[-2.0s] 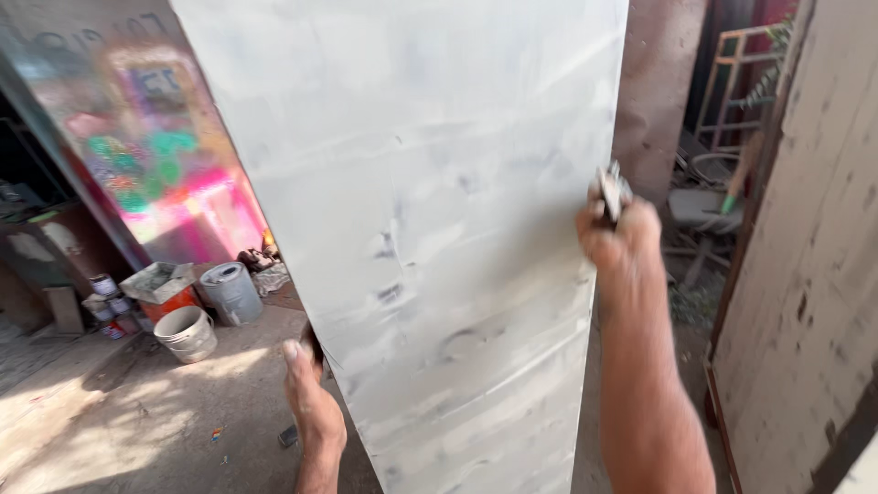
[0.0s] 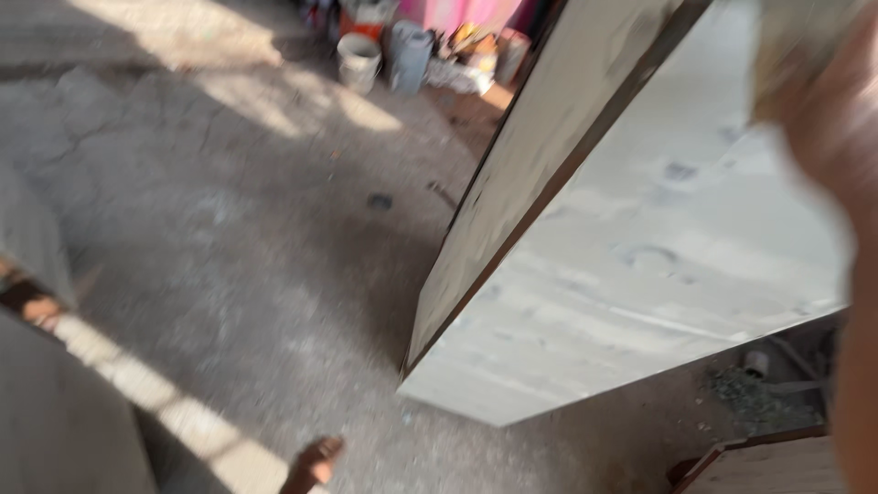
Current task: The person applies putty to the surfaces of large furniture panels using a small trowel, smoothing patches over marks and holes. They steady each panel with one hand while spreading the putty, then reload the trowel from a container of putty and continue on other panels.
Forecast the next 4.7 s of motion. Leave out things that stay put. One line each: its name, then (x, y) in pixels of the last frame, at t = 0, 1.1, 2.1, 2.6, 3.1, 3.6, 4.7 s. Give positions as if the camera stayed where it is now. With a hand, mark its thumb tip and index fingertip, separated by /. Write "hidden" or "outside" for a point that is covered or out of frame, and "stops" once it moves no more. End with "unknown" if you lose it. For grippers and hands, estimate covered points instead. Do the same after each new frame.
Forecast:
wide T-shaped putty trowel: hidden (333, 333) (317, 116) (290, 73) (289, 20) (291, 8) outside
left hand: (336, 404)/(341, 422) (338, 345)/(355, 353) (336, 154)/(330, 146) (301, 84)/(306, 84) (301, 29)/(307, 40) (305, 17)/(308, 28) outside

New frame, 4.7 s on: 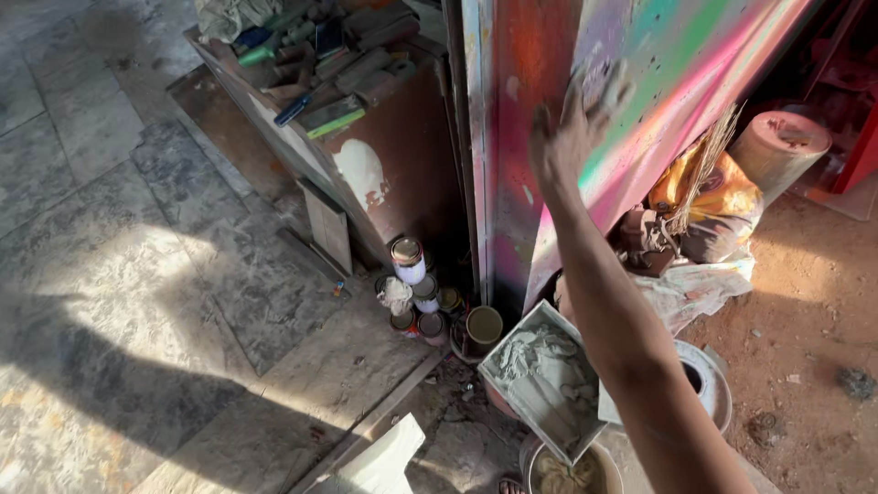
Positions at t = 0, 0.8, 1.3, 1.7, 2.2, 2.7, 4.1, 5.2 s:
wide T-shaped putty trowel: (377, 464) (484, 382) (526, 404) (533, 398) (540, 421) (541, 412) (568, 412) (514, 445)
flat rectangular scraper blade: (609, 402) (614, 387) (611, 412) (543, 432) (563, 403) (585, 414) outside (614, 386)
left hand: (438, 447)/(448, 449) (481, 420)/(483, 427) (521, 434)/(523, 441) (537, 434)/(541, 440) (523, 454)/(531, 456) (529, 442)/(527, 435) (542, 440)/(547, 395) (511, 465)/outside
right hand: (547, 105)/(594, 57) (610, 394)/(640, 383) (613, 419)/(633, 414) (554, 457)/(556, 427) (558, 425)/(566, 404) (586, 426)/(583, 429) outside (588, 441)/(596, 444)

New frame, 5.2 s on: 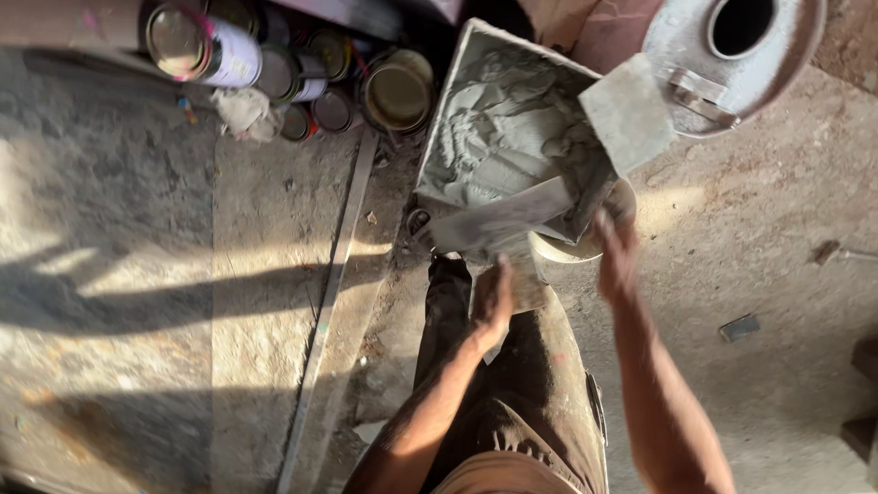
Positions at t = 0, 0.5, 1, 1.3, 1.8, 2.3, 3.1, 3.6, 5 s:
wide T-shaped putty trowel: (502, 229) (510, 190) (484, 196) (503, 189) (505, 193) (504, 204) (492, 194) (497, 178) outside
left hand: (504, 259)/(515, 289) (431, 220)/(452, 216) (403, 206)/(434, 194) (402, 203)/(442, 192) (402, 206)/(423, 200) (401, 207)/(427, 204) (397, 200)/(431, 192) (403, 209)/(433, 197) unknown
right hand: (595, 208)/(606, 192) (520, 208)/(512, 179) (468, 204)/(447, 182) (499, 200)/(496, 169) (504, 200)/(484, 175) (492, 221)/(467, 184) (482, 221)/(462, 210) (491, 181)/(480, 171) outside

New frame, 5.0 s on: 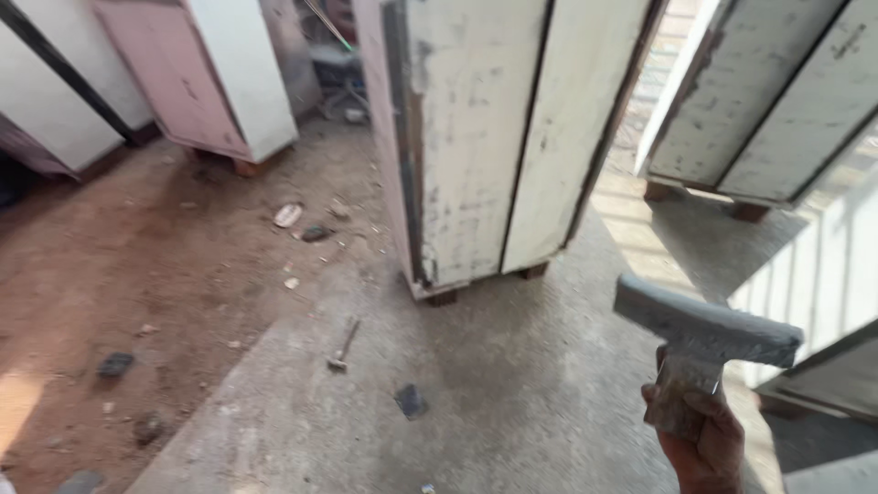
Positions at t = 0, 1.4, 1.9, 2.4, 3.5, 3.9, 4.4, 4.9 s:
wide T-shaped putty trowel: (700, 340) outside outside outside outside outside outside outside
cream putty-coated cabinet door: (576, 130) outside outside outside outside outside outside outside
right hand: (688, 392)/(684, 344) outside outside outside outside outside outside outside

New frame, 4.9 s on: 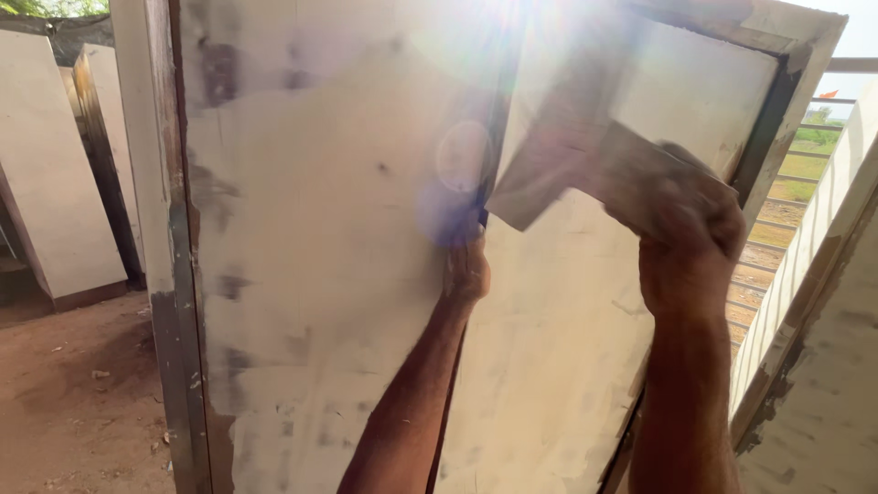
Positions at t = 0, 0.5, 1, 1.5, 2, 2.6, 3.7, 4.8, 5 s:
wide T-shaped putty trowel: (583, 137) (657, 290) (765, 138) (693, 105) (679, 231) (662, 378) (581, 338) (679, 39) (656, 19)
cream putty-coated cabinet door: (576, 288) (568, 292) (574, 287) (572, 276) (583, 316) (559, 297) (550, 327) (560, 291) (560, 286)
left hand: (482, 229)/(477, 210) (471, 217)/(471, 236) (476, 220)/(480, 223) (486, 219)/(483, 206) (497, 226)/(496, 219) (469, 258)/(461, 254) (460, 296)/(455, 295) (491, 325)/(472, 312) (499, 325)/(479, 313)
right hand: (645, 205)/(635, 171) (683, 306)/(687, 293) (831, 140)/(810, 137) (769, 71)/(734, 109) (548, 83)/(560, 86) (659, 433)/(677, 398) (571, 406)/(571, 339) (646, 62)/(635, 57) (646, 8)/outside

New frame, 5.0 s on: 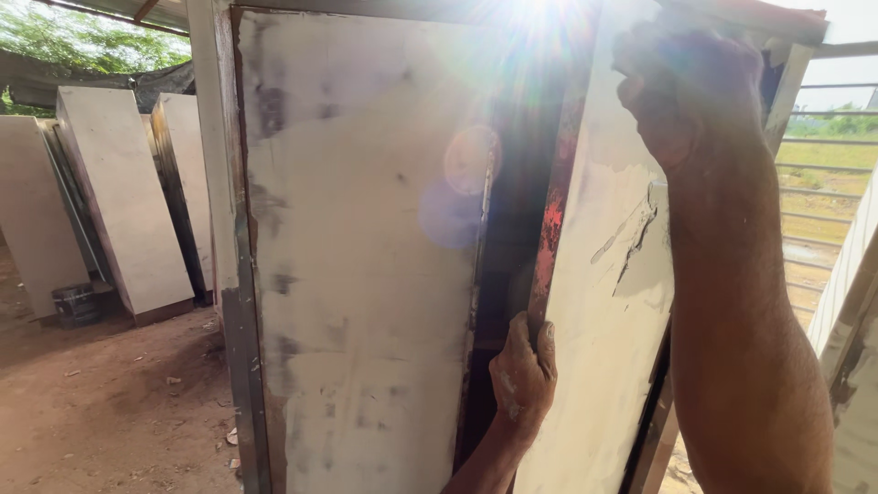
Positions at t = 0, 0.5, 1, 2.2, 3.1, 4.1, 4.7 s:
wide T-shaped putty trowel: (693, 25) (730, 305) (692, 290) (566, 205) (656, 383) (563, 207) (626, 337)
cream putty-coated cabinet door: (610, 288) (591, 297) (572, 313) (560, 323) (572, 317) (568, 325) (573, 335)
left hand: (549, 328)/(529, 317) (497, 296)/(490, 291) (484, 316)/(480, 314) (486, 343)/(480, 333) (485, 341)/(476, 334) (497, 334)/(487, 312) (495, 342)/(487, 324)
right hand: (682, 16)/(668, 4) (697, 351)/(747, 321) (687, 308)/(691, 288) (556, 195)/(572, 201) (683, 390)/(670, 364) (561, 183)/(556, 195) (596, 391)/(632, 329)

